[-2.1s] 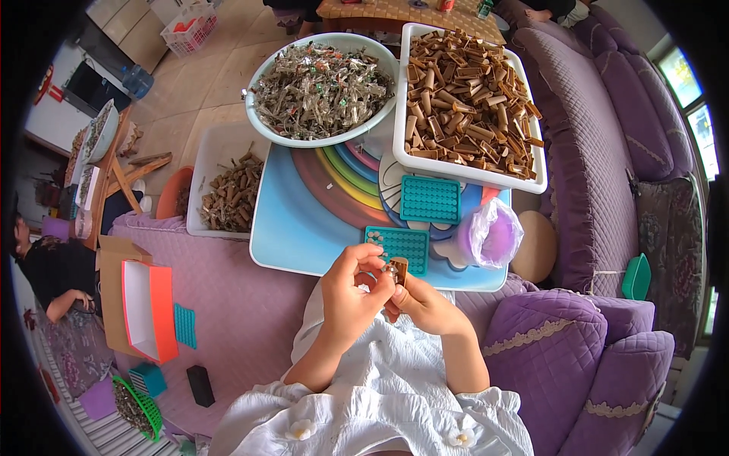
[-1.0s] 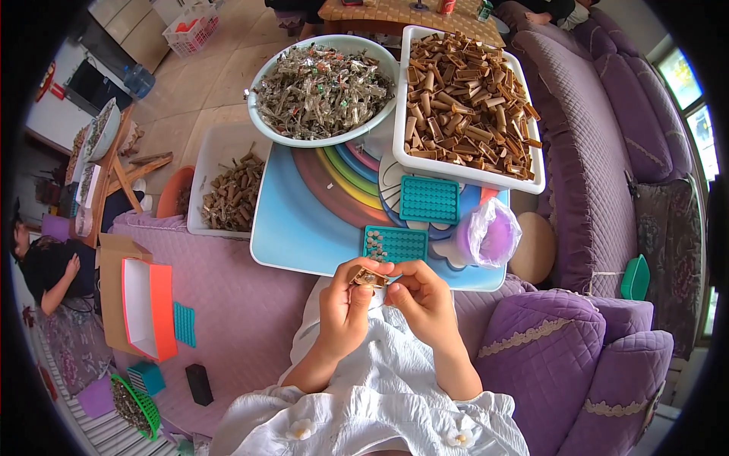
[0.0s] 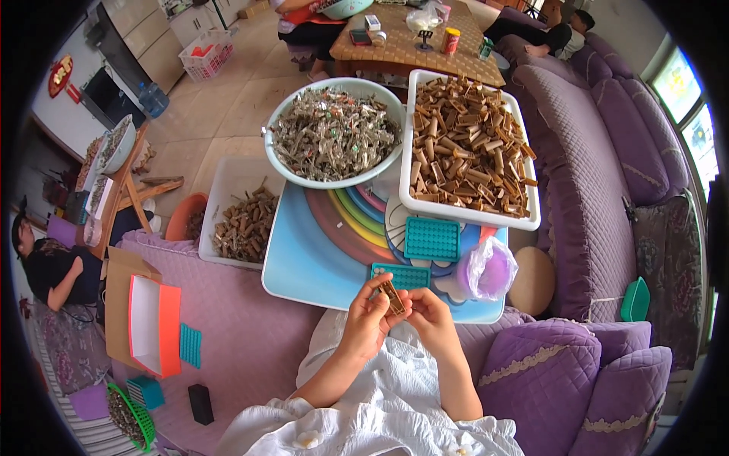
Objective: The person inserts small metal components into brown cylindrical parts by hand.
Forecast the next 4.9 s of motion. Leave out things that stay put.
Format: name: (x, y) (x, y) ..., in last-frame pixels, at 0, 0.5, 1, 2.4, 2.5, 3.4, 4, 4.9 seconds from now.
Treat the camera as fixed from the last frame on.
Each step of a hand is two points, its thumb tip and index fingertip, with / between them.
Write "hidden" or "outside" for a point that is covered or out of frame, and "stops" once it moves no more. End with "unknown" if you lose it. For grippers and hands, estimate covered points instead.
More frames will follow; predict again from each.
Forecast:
brown half-cylinder shell with metal parts: (392, 298) (407, 306) (406, 308) (413, 306) (411, 303) (353, 295) (349, 298) (368, 314)
left hand: (384, 295)/(388, 277) (406, 311)/(409, 295) (403, 313)/(408, 298) (413, 310)/(420, 297) (412, 307)/(418, 292) (350, 295)/(350, 278) (345, 294)/(347, 282) (366, 312)/(370, 299)
right hand: (404, 314)/(401, 299) (411, 313)/(414, 299) (407, 318)/(411, 300) (410, 308)/(411, 303) (409, 307)/(408, 305) (405, 305)/(407, 292) (391, 290)/(394, 288) (379, 312)/(380, 304)

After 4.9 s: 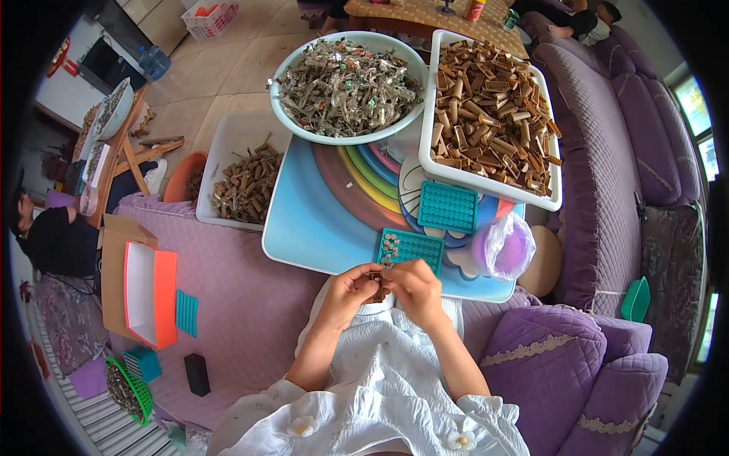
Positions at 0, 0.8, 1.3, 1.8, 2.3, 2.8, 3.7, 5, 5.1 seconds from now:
brown half-cylinder shell with metal parts: (377, 286) (360, 274) (368, 278) (377, 280) (393, 286) (354, 279) (373, 289) (410, 294) (411, 290)
left hand: (375, 284)/(380, 269) (357, 270)/(360, 258) (364, 275)/(369, 264) (377, 278)/(381, 265) (395, 289)/(400, 272) (352, 270)/(359, 263) (374, 287)/(379, 271) (413, 297)/(419, 286) (414, 291)/(421, 279)
right hand: (389, 284)/(391, 276) (397, 277)/(402, 274) (405, 278)/(403, 272) (413, 272)/(412, 264) (405, 287)/(406, 280) (395, 277)/(393, 267) (387, 286)/(392, 276) (417, 294)/(407, 271) (417, 289)/(408, 269)

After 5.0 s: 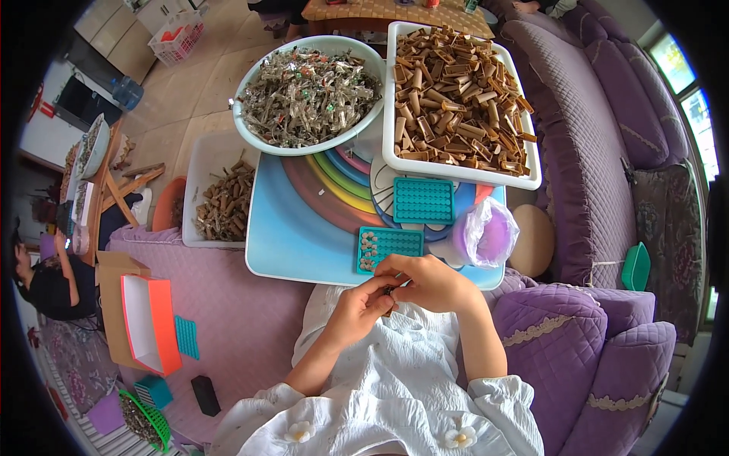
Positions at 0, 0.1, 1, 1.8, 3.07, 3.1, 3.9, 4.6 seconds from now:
brown half-cylinder shell with metal parts: (390, 295) (390, 291) (361, 263) (366, 259) (375, 272) (376, 273) (346, 262) (346, 270)
brown half-cylinder cover: hidden hidden hidden (459, 171) (380, 269) (380, 270) (344, 258) (345, 265)
left hand: (393, 298)/(399, 286) (393, 292)/(400, 278) (356, 258)/(362, 246) (355, 258)/(362, 239) (382, 282)/(381, 251) (385, 283)/(384, 251) (325, 249)/(350, 244) (330, 257)/(351, 253)
right hand: (396, 295)/(383, 273) (396, 290)/(384, 270) (465, 115)/(472, 111) (457, 186)/(453, 165) (390, 281)/(394, 262) (390, 281)/(395, 262) (446, 261)/(450, 270) (481, 241)/(484, 237)

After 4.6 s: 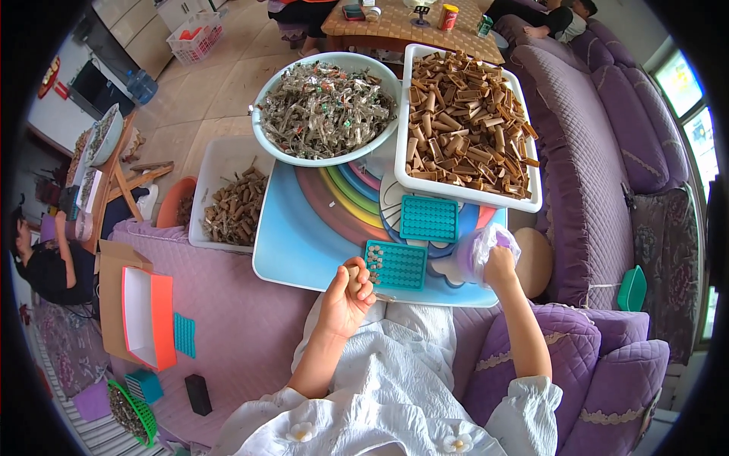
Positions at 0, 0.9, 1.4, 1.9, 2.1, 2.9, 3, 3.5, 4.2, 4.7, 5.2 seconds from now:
brown half-cylinder shell with metal parts: (354, 278) hidden hidden (376, 291) (376, 293) (374, 302) (374, 303) (372, 310) hidden hidden hidden
brown half-cylinder cover: (353, 274) hidden hidden (376, 287) (377, 288) hidden hidden hidden hidden hidden hidden
right hand: (482, 259)/(485, 256) (478, 246)/(478, 235) (491, 257)/(488, 252) (499, 252)/(495, 244) (502, 249)/(499, 242) (502, 239)/(497, 240) (501, 239)/(497, 240) (506, 235)/(499, 232) (512, 246)/(508, 242) (506, 262)/(503, 261) (511, 265)/(507, 267)

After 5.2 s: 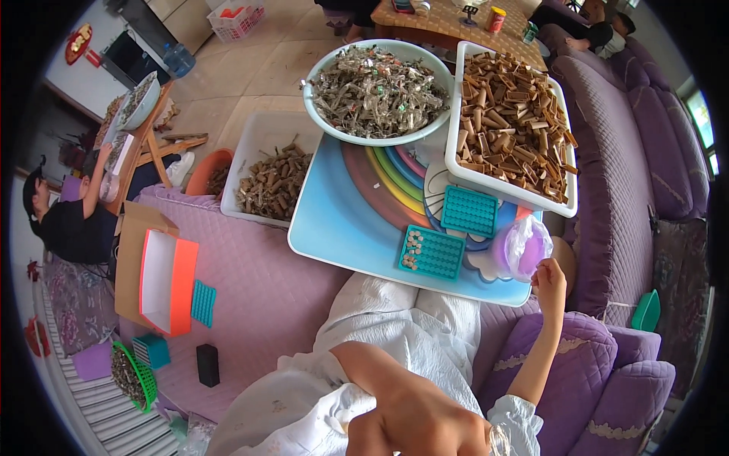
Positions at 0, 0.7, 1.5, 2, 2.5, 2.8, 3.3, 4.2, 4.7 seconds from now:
brown half-cylinder shell with metal parts: hidden hidden hidden hidden hidden hidden (487, 325) (435, 277) (448, 281)
right hand: (542, 267)/(537, 268) (546, 271)/(541, 273) (543, 275)/(539, 276) (540, 275)/(537, 277) (544, 274)/(540, 274) (542, 276)/(538, 275) (555, 282)/(556, 274) (475, 300)/(487, 295) (468, 293)/(476, 288)

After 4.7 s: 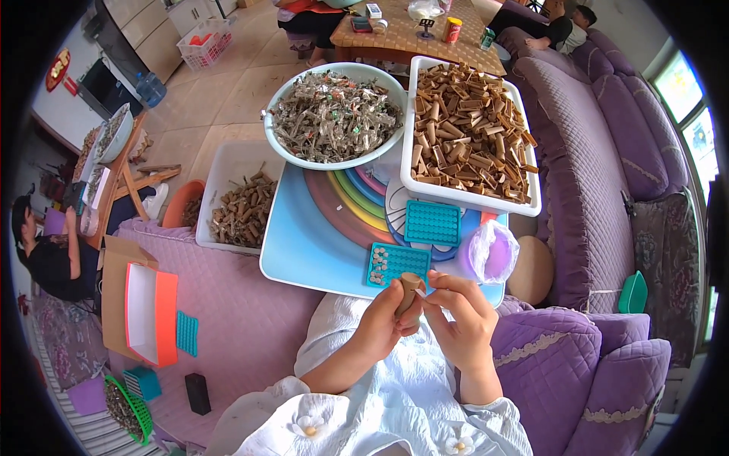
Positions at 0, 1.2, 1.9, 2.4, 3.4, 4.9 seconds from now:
brown half-cylinder shell with metal parts: (408, 292) (297, 259) hidden hidden hidden hidden
brown half-cylinder shell: hidden hidden hidden hidden (465, 252) (416, 248)
small metal component: hidden hidden hidden hidden (424, 281) (401, 253)
left hand: (391, 278)/(423, 291) (284, 237)/(299, 240) (200, 196)/(209, 205) (364, 167)/(369, 168) (428, 291)/(425, 274) (403, 268)/(395, 258)
right hand: (428, 301)/(433, 296) (442, 287)/(444, 278) (493, 179)/(496, 166) (499, 182)/(498, 174) (475, 247)/(467, 239) (431, 254)/(424, 245)

